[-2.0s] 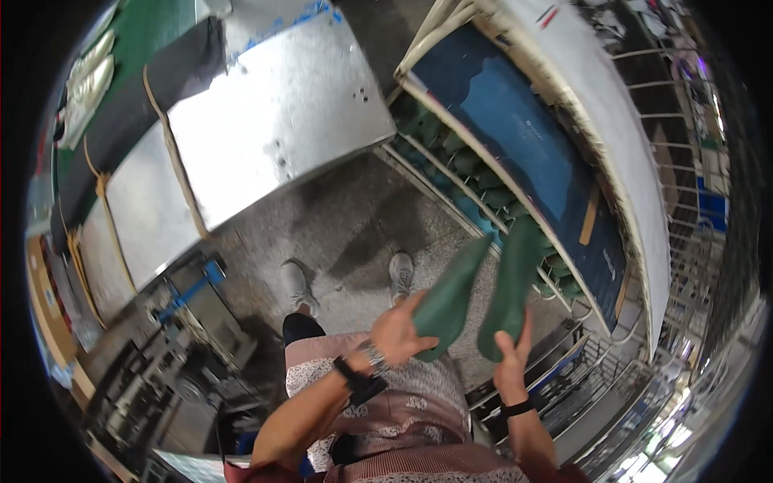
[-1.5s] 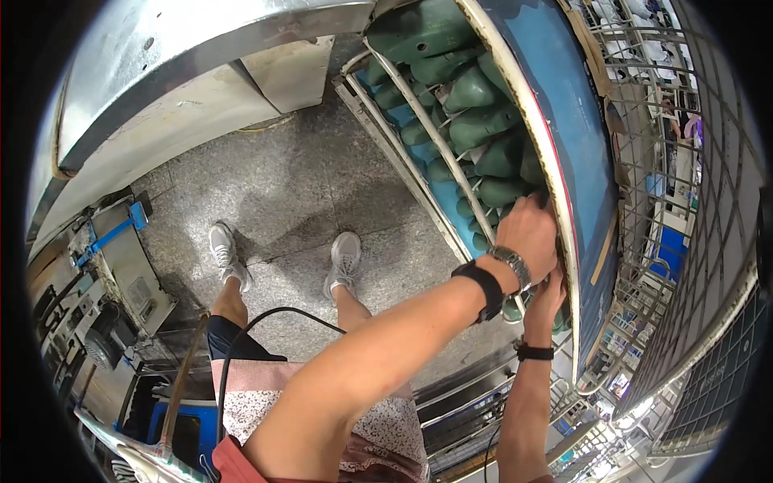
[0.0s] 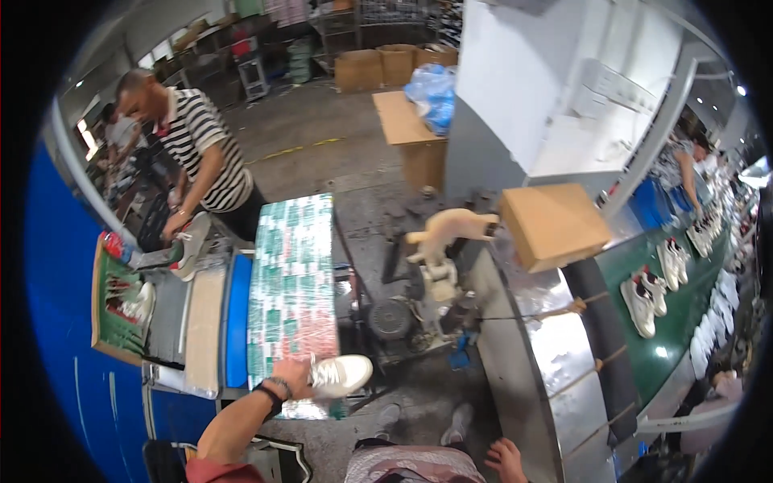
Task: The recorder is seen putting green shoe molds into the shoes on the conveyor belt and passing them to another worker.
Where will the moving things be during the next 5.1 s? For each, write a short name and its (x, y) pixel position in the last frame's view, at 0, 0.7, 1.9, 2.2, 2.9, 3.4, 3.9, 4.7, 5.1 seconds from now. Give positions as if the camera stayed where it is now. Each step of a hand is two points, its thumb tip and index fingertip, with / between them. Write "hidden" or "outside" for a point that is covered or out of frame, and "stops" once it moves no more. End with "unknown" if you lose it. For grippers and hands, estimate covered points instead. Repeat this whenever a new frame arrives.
white sneaker with red heel: (335, 376) (515, 337) (484, 308) (497, 324) (529, 337) (544, 343) (570, 347) stops
green shoe last: hidden (487, 300) hidden hidden (481, 322) (599, 380) hidden hidden hidden
left hand: (322, 397)/(307, 372) (489, 361)/(498, 319) (473, 347)/(484, 341) (476, 367)/(482, 359) (401, 457)/(384, 430) (533, 372)/(523, 350) (478, 403)/(477, 387) (360, 427)/(356, 426) (356, 407)/(352, 395)
right hand: (499, 443)/(498, 439) (520, 335)/(540, 286) (484, 340)/(511, 285) (491, 372)/(532, 324) (480, 314)/(442, 315) (600, 381)/(589, 381) (595, 415)/(601, 418) (368, 379)/(365, 346) (344, 369)/(341, 350)

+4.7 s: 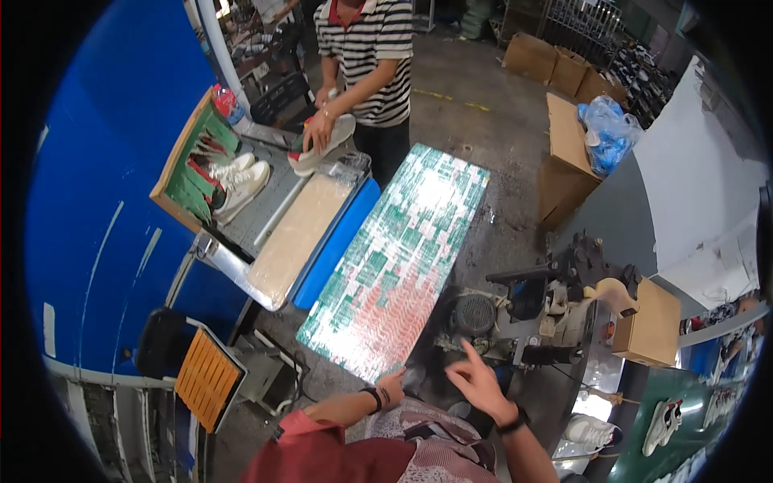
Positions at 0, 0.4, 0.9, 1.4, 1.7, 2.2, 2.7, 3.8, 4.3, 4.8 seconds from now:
white sneaker with red heel: (324, 142) (324, 142) (324, 142) (433, 349) (537, 456) (589, 398) (587, 383) (570, 414) (422, 432) (543, 458)
green shoe last: (343, 174) (343, 174) (343, 174) (482, 356) (536, 425) (592, 365) hidden hidden (528, 360) outside
left hand: (396, 400)/(391, 396) (412, 386)/(415, 374) (430, 350)/(446, 335) (417, 367)/(417, 339) (514, 449)/(543, 439) (561, 405)/(579, 376) (554, 398)/(561, 367) (548, 399)/(562, 407) (423, 427)/(433, 409) (554, 470)/(574, 444)
right hand: (456, 378)/(470, 346) (441, 358)/(444, 337) (518, 449)/(519, 445) (515, 465)/(508, 462) (555, 432)/(526, 430) (594, 396)/(626, 368) (577, 380)/(616, 341) (573, 442)/(614, 411) (572, 398)/(564, 368) outside

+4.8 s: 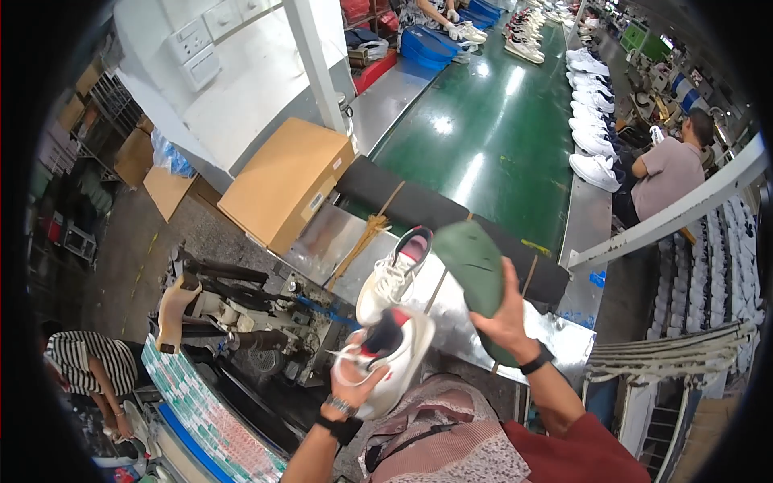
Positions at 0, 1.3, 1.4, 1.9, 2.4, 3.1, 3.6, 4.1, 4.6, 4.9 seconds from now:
green shoe last: (498, 348) (498, 348) (513, 329) outside outside hidden hidden hidden hidden hidden
white sneaker with red heel: (391, 359) (470, 141) stops
green shoe last: (475, 268) (472, 347) (475, 346) (508, 465) outside hidden hidden hidden hidden hidden
left hand: (387, 370)/(361, 338) (465, 285)/(465, 274) (463, 314)/(461, 303) (492, 480)/(518, 453) outside/(553, 481) (383, 476)/(375, 466) (332, 482)/(332, 480) (335, 472)/(334, 470) (332, 463)/(329, 461) (285, 445)/(278, 439)
right hand: (476, 314)/(507, 259) (461, 350)/(467, 367) (459, 345)/(469, 357) outside outside (520, 466)/(525, 460) outside (335, 419)/(325, 405) (362, 374)/(362, 364) (341, 384)/(339, 377)

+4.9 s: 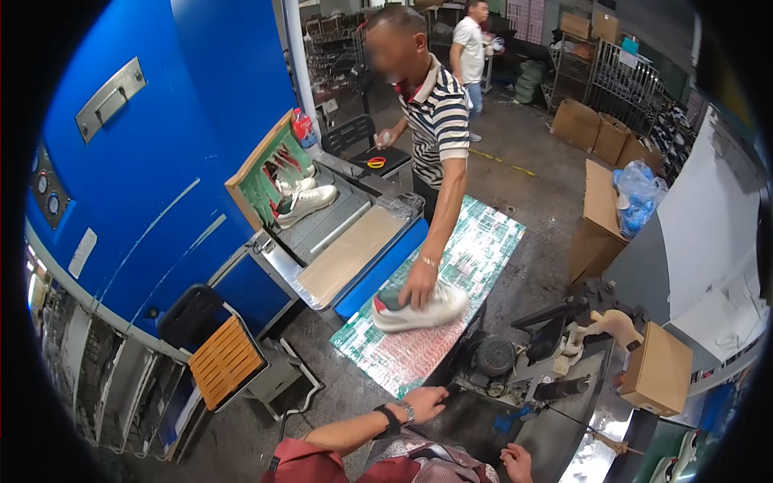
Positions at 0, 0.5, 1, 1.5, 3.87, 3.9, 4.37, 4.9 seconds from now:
white sneaker with red heel: (420, 307) (437, 322) (528, 444) (590, 453) (467, 454) (472, 454) (609, 459) outside
green shoe last: (393, 297) (447, 331) (519, 372) (596, 409) (583, 421) (587, 424) outside hidden
left hand: (441, 407)/(443, 396) (421, 337)/(424, 310) (502, 436)/(528, 422) (549, 457)/(591, 429) (412, 461)/(427, 433) (418, 462)/(431, 432) (561, 470)/(581, 444) (532, 478)/(550, 463)
right hand: (507, 453)/(508, 447) outside (543, 456)/(523, 450) (594, 450)/(620, 426) (601, 416)/(572, 407) (605, 421)/(576, 412) outside (639, 470)/(651, 457)

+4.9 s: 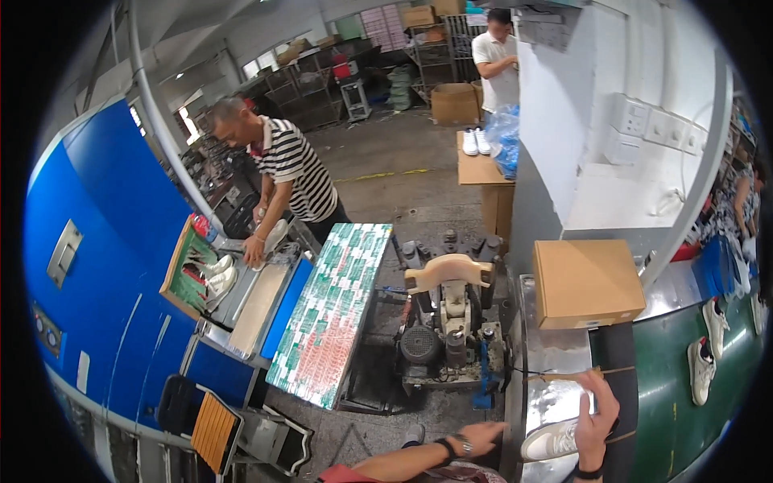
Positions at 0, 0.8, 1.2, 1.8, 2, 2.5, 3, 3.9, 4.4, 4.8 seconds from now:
white sneaker with red heel: (271, 240) (271, 240) (271, 240) (321, 344) (332, 346) (441, 432) (464, 369) (462, 364) (458, 368) (427, 406)
green shoe last: (230, 248) (230, 248) (230, 248) (257, 316) (271, 329) (374, 379) (411, 329) hidden hidden (451, 332)
left hand: (490, 444)/(504, 423) (352, 407)/(350, 394) (355, 405)/(355, 391) (324, 357)/(329, 333) (317, 359)/(316, 339) (415, 429)/(444, 416) (462, 393)/(458, 349) (461, 362)/(496, 364) (451, 365)/(489, 367) (399, 387)/(434, 398)
right hand: (582, 404)/(590, 384) (176, 294)/(171, 274) (268, 322)/(271, 319) (435, 440)/(440, 452) (453, 466)/(459, 464) (478, 424)/(455, 416) (476, 362)/(516, 325) (450, 362)/(488, 317) (439, 374)/(488, 331) (495, 370)/(490, 366)

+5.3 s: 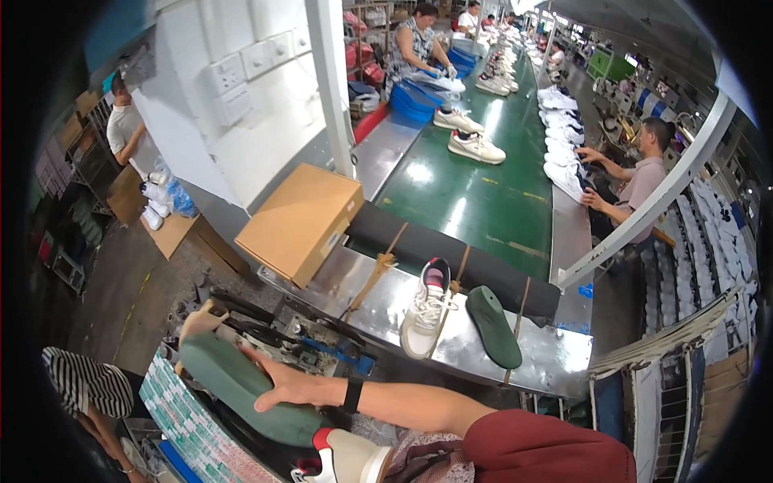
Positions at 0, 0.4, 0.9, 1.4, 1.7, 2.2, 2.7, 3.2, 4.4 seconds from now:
white sneaker with red heel: (426, 309) (426, 309) (408, 319) (418, 236) (472, 177) stops
green shoe last: (493, 326) (493, 326) (493, 326) (493, 326) (493, 326) (507, 356) outside outside hidden
white sneaker with red heel: (348, 460) (435, 345) (443, 316) (443, 202) (460, 218) stops
green shoe last: (248, 389) (496, 273) (519, 325) (493, 347) (491, 359) (504, 387) outside outside hidden
left hand: outside/(323, 478) (430, 356)/(401, 330) (441, 319)/(422, 307) (421, 176)/(424, 192) (456, 294)/(453, 294) (485, 360)/(482, 349) outside outside outside
right hand: (260, 406)/(249, 346) (494, 299)/(521, 254) (496, 325)/(514, 311) (472, 346)/(473, 319) (478, 366)/(508, 369) (488, 389)/(497, 391) outside outside (502, 478)/(504, 472)

